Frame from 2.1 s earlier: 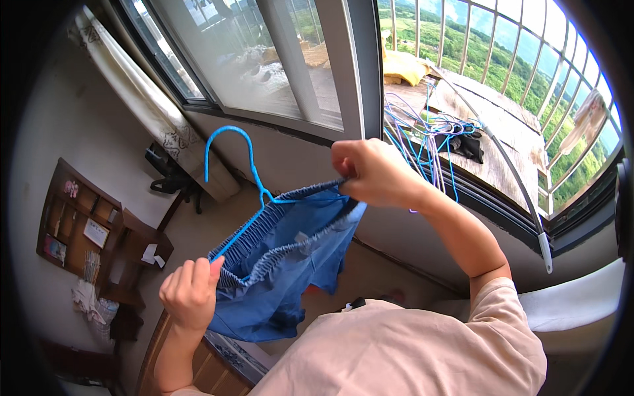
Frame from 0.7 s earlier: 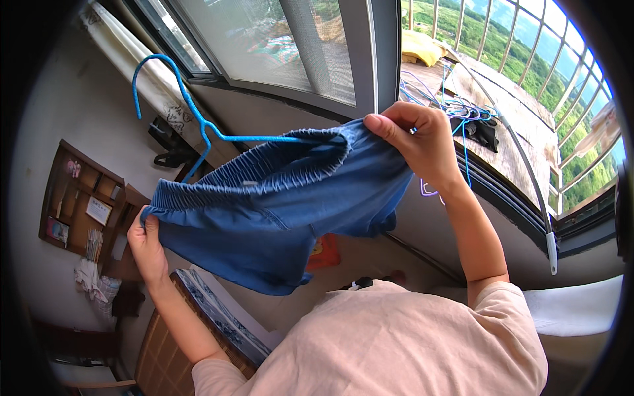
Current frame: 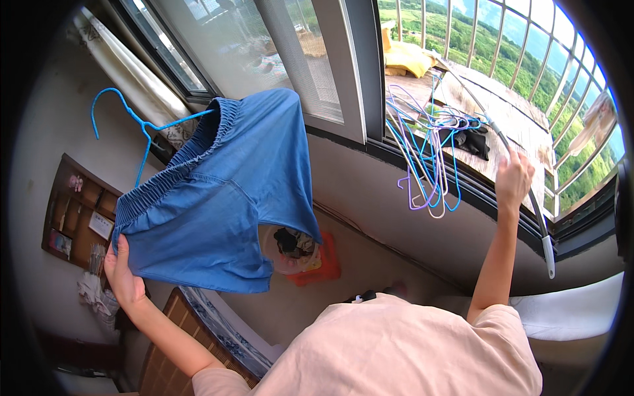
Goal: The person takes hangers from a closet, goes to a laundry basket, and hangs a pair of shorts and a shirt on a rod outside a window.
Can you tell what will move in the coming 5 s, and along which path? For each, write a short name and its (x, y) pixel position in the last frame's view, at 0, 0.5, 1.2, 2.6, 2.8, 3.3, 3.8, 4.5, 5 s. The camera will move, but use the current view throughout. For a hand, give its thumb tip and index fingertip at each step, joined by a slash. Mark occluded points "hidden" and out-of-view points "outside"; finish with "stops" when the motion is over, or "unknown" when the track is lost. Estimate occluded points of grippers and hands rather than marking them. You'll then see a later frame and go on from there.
blue pants: (226, 193) (231, 186) (248, 162) (222, 32) outside hidden hidden hidden hidden
blue hanger: (147, 129) (162, 105) (214, 68) hidden hidden hidden hidden hidden hidden
metal clothes pole: (503, 141) (500, 136) (492, 134) (353, 109) (372, 111) (567, 54) hidden hidden (530, 29)
left hand: (118, 235)/(124, 225) (121, 216)/(126, 208) (142, 164)/(148, 169) unknown
right hand: (505, 157)/(510, 149) (524, 185)/(530, 184) (481, 231)/(481, 250) (407, 260)/(402, 272) (397, 263)/(391, 265) (525, 184)/(520, 196) unknown

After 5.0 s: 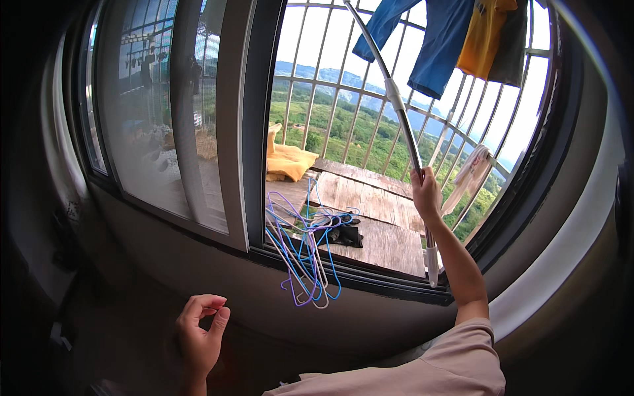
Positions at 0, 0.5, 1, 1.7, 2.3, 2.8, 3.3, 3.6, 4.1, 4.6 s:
metal clothes pole: (404, 121) (382, 225) (368, 228) (389, 239) stops
off-white garment: hidden hidden (202, 343) (202, 343) (205, 344) (168, 343) (194, 358) (203, 362) (224, 370) (242, 375)
left hand: (229, 307)/(222, 302) (208, 348)/(206, 345) (207, 383)/(206, 382) (207, 389)/(208, 388) outside (197, 370)/(184, 372) (174, 350)/(188, 341) (182, 348)/(199, 342) (191, 367)/(196, 364) (210, 375)/(217, 370)
right hand: (415, 170)/(421, 175) (401, 259)/(411, 261) (359, 265)/(360, 250) (230, 357)/(231, 355) (215, 357)/(216, 352) (185, 332)/(180, 333) (208, 349)/(208, 324) (204, 351)/(202, 345) (227, 360)/(226, 347) (261, 365)/(262, 362)

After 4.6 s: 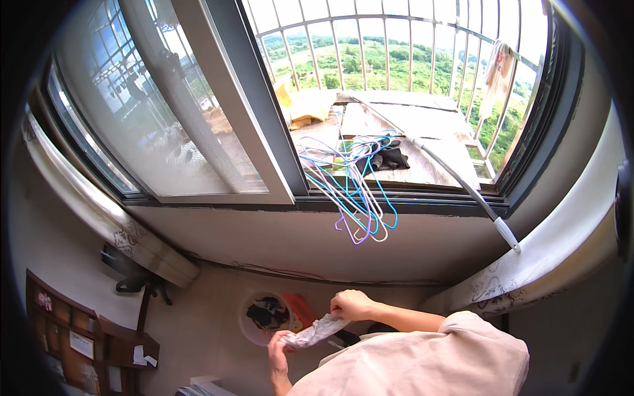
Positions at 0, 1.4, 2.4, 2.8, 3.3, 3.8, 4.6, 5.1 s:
off-white garment: (315, 332) (335, 316) (350, 317) (356, 297) (366, 287) (366, 294) (357, 300) (351, 308)
purple hanger: (342, 188) (342, 188) (350, 176) (353, 174) (368, 164) (355, 174) (382, 149) (386, 149)
tangle of blue and white hangers: (361, 188) (361, 188) (361, 188) (349, 175) (358, 165) (353, 172) (360, 168) (363, 175)
left hand: (285, 341)/(291, 333) (296, 351)/(285, 346) (346, 320)/(337, 323) (346, 314)/(340, 317) (357, 297)/(352, 300) (359, 309)/(353, 311) (353, 313)/(346, 316) (351, 318)/(345, 320)
right hand: (333, 317)/(334, 313) (364, 306)/(369, 295) (351, 205)/(364, 199) (356, 192)/(361, 189) (371, 192)/(370, 186) (359, 200)/(358, 190) (387, 168)/(383, 158) (394, 168)/(388, 158)

